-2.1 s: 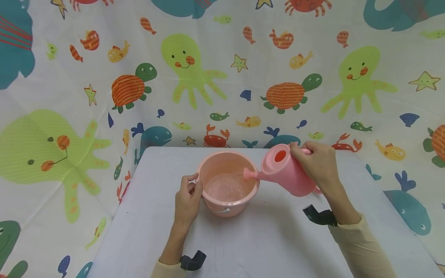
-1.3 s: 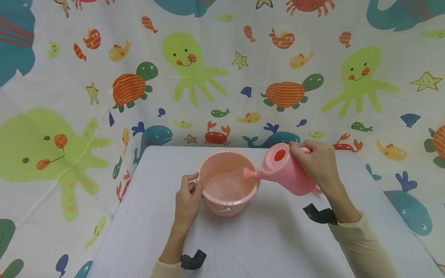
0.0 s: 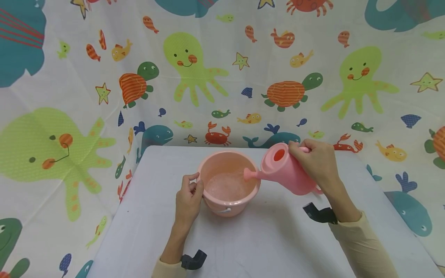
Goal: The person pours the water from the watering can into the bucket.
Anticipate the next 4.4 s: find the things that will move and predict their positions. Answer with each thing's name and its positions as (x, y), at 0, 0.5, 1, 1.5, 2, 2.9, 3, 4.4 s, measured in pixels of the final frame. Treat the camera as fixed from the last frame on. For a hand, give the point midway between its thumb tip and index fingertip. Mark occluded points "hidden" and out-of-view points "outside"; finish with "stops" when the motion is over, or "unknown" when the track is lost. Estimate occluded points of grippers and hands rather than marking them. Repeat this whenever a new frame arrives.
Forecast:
pink watering can: (290, 171) (289, 170) (288, 170) (287, 169) (287, 169) (286, 167) (286, 167) (282, 165)
right hand: (290, 150) (289, 150) (289, 150) (289, 150) (287, 149) (287, 147) (286, 147) (280, 145)

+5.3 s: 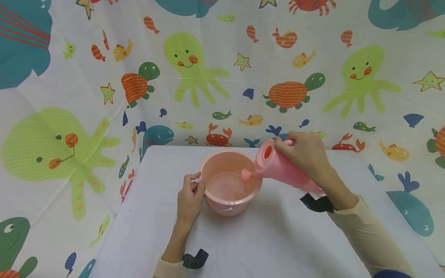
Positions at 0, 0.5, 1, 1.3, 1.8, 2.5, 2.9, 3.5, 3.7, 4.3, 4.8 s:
pink watering can: (282, 166) (281, 165) (280, 165) (279, 165) (278, 166) (278, 166) (277, 166) (276, 166) (275, 166) (273, 166) (271, 167)
right hand: (279, 145) (277, 145) (274, 145) (274, 145) (273, 144) (272, 144) (271, 144) (270, 144) (268, 144) (265, 144) (262, 144)

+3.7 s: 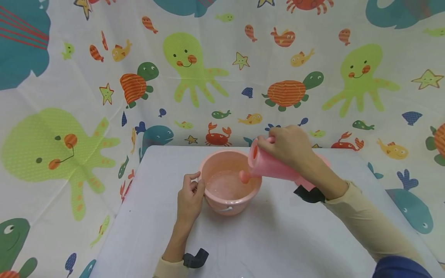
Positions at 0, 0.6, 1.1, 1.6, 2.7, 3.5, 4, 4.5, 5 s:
pink watering can: (274, 165) (272, 165) (270, 166) (269, 166) (267, 166) (269, 166) (277, 165) (288, 168) (293, 174)
right hand: (267, 143) (263, 143) (261, 143) (257, 144) (254, 144) (255, 144) (270, 144) (290, 150) (302, 159)

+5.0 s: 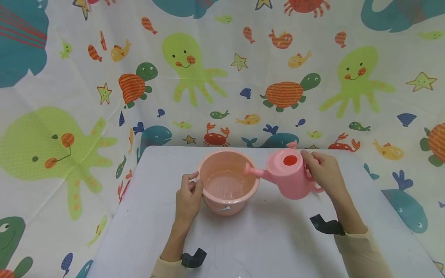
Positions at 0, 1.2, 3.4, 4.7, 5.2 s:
pink watering can: (290, 175) (294, 185) (361, 186) hidden hidden
right hand: (299, 160) (306, 175) (386, 189) unknown

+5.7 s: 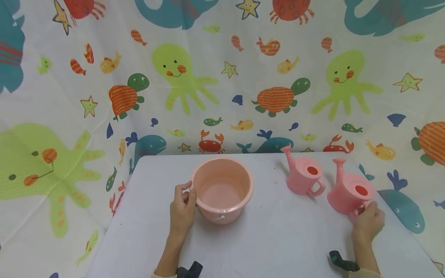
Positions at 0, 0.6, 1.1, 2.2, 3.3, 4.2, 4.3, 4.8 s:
right hand: (369, 205) (375, 194) (350, 181) (328, 175) (320, 182) stops

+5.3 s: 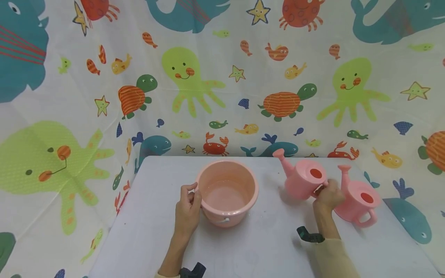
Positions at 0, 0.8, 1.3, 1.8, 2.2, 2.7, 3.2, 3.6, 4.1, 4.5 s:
pink watering can: (305, 180) (294, 181) (289, 185) (285, 186) (285, 186) (286, 184) (286, 184) stops
right hand: (325, 181) (315, 173) (308, 172) (304, 175) (303, 174) (303, 173) (303, 171) (301, 169) (296, 165) (294, 165)

